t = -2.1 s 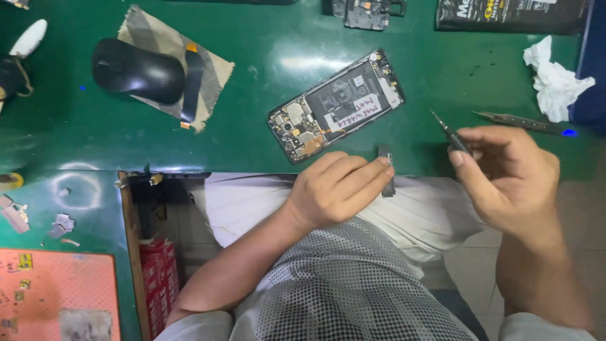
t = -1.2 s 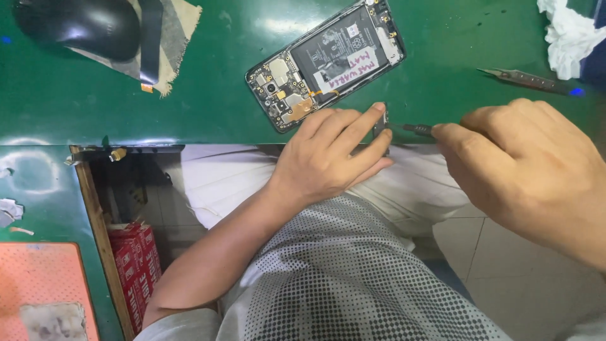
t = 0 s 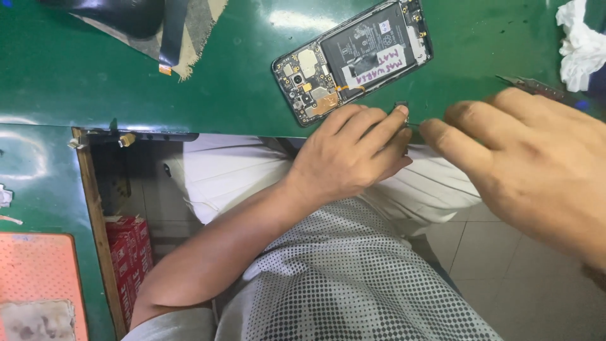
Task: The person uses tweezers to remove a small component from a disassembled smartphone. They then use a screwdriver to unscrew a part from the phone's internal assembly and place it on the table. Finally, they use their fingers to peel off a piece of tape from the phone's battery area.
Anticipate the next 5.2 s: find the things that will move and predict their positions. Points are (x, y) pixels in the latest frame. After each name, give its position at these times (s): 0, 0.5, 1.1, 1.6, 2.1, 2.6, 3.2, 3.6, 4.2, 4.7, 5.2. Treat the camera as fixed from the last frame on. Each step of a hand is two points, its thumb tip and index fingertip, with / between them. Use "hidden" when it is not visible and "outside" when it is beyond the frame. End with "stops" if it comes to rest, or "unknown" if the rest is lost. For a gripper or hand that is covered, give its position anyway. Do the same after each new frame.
precision screwdriver with red cap: (418, 128) (469, 124) (464, 149) (442, 146) (432, 142) (428, 137) (460, 142) (446, 140) (426, 134) (537, 76) (526, 66)
small black phone speaker module: (402, 121) (410, 121) (411, 140) (409, 139) (407, 137) (405, 136) (412, 133) (415, 131) (412, 129) (424, 120) (442, 132)
left hand: (417, 152)/(403, 138) (414, 148)/(413, 127) (420, 165)/(414, 144) (418, 163)/(409, 145) (414, 158)/(407, 142) (414, 157)/(406, 144) (412, 152)/(409, 152) (413, 150)/(413, 152) (411, 150)/(406, 150) (399, 128)/(397, 106) (409, 130)/(399, 114)
right hand: (463, 134)/(431, 121) (483, 128)/(481, 122) (489, 158)/(481, 154) (475, 156)/(458, 154) (443, 158)/(447, 111) (475, 153)/(444, 122) (483, 145)/(475, 141) (470, 142)/(467, 144) (470, 143)/(442, 128) (535, 81)/(552, 75) (518, 75)/(533, 66)

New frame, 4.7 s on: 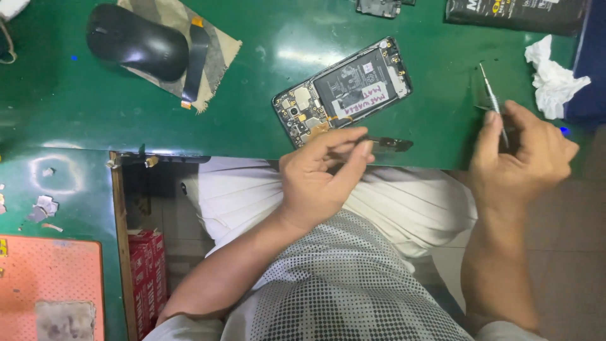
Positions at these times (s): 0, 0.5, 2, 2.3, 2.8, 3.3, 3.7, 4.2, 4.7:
precision screwdriver with red cap: (495, 106) (484, 98) (435, 102) (475, 90) (479, 84) (483, 89) stops
small black phone speaker module: (386, 144) (404, 154) (402, 145) (405, 143) (409, 146) (405, 158) (409, 154) (411, 150) (424, 139)
left hand: (368, 150)/(363, 132) (375, 152)/(368, 138) (379, 146)/(372, 139) (382, 145)/(371, 140) (385, 148)/(372, 143) (398, 166)/(386, 156) (402, 158)/(391, 151) (402, 155)/(393, 148) (413, 157)/(411, 159)
right hand: (495, 111)/(508, 105) (480, 106)/(491, 98) (422, 150)/(438, 107) (484, 112)/(485, 97) (492, 99)/(488, 91) (422, 156)/(427, 144) (424, 150)/(429, 143) (425, 145)/(429, 142) (435, 139)/(449, 126)

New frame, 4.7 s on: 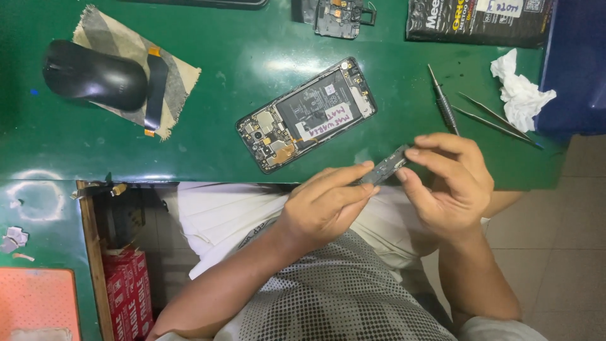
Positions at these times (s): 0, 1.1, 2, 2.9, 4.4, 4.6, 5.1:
opened smartphone with labeled battery: (306, 115) (306, 115) (306, 115) (306, 115) (320, 111) stops
small black phone speaker module: (385, 168) (383, 163) (358, 187) (377, 186) (398, 138) (392, 140) (389, 139)
left hand: (373, 187)/(371, 190) (370, 185)/(369, 185) (343, 208)/(339, 206) (363, 212)/(363, 200) (337, 155)/(303, 89) (332, 152)/(306, 80) (329, 155)/(307, 84)
right hand: (399, 165)/(411, 153) (410, 150)/(417, 158) (379, 184)/(381, 166) (367, 196)/(379, 198) (404, 143)/(410, 121) (404, 143)/(400, 123) (404, 143)/(396, 125)

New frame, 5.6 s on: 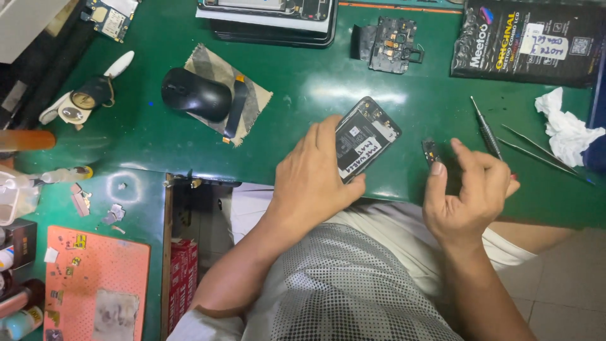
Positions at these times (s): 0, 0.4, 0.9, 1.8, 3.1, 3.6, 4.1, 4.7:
opened smartphone with labeled battery: (356, 145) (364, 209) (365, 261) (360, 261) (357, 269) (357, 271) stops
left hand: (361, 179)/(339, 120) (379, 253)/(345, 169) (357, 281)/(352, 213) (348, 245)/(349, 238) (351, 250)/(353, 242) (351, 254)/(353, 246) (352, 254)/(346, 252) (356, 256)/(350, 254)
right hand: (442, 163)/(455, 143) (422, 208)/(422, 172) (390, 229)/(375, 214) (377, 243)/(371, 215) (370, 257)/(370, 242) (370, 254)/(375, 247) (374, 254)/(374, 231) (372, 252)/(375, 236)

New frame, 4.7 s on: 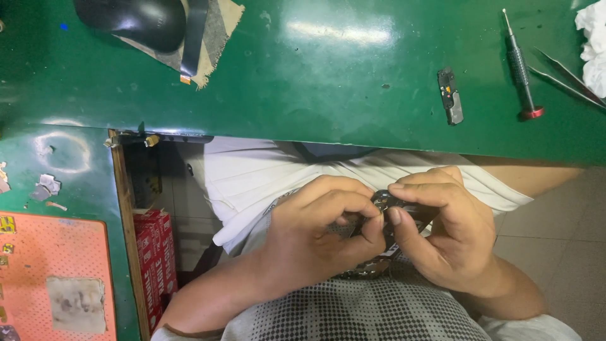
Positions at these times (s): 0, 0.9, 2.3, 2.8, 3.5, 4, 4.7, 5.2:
opened smartphone with labeled battery: (384, 237) (384, 237) (384, 236) (384, 235) (379, 231) (374, 226) stops
left hand: (379, 216)/(375, 216) (380, 214)/(369, 198) (381, 212)/(368, 197) (381, 211)/(371, 197) (372, 206)/(372, 177) (358, 204)/(370, 183) (361, 204)/(371, 182) (367, 192)/(372, 186)
right hand: (393, 210)/(397, 191) (396, 207)/(400, 191) (397, 206)/(399, 189) (396, 205)/(398, 189) (395, 201)/(397, 183) (391, 189)/(395, 174) stops

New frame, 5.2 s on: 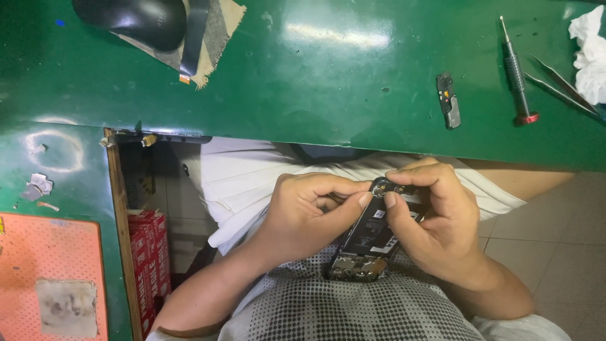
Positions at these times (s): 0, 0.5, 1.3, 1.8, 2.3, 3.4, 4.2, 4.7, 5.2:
opened smartphone with labeled battery: (374, 229) (373, 231) (373, 230) (362, 236) (345, 228) (311, 230) (358, 227) stops
black flex cable with orange connectors: (194, 36) (194, 36) (194, 36) (194, 36) (194, 36) (355, 182) (387, 223) (392, 204) hidden
left hand: (367, 196)/(372, 190) (367, 203)/(367, 194) (372, 199)/(360, 192) (370, 210)/(360, 173) (344, 199)/(345, 163) (279, 194)/(319, 157) (335, 194)/(359, 159) stops
right hand: (390, 195)/(396, 179) (387, 199)/(394, 182) (393, 198)/(386, 177) (375, 192)/(368, 179) (422, 146)/(419, 131) (359, 157)/(366, 137) (417, 204)/(405, 192) (391, 201)/(411, 176) (385, 239)/(372, 231)

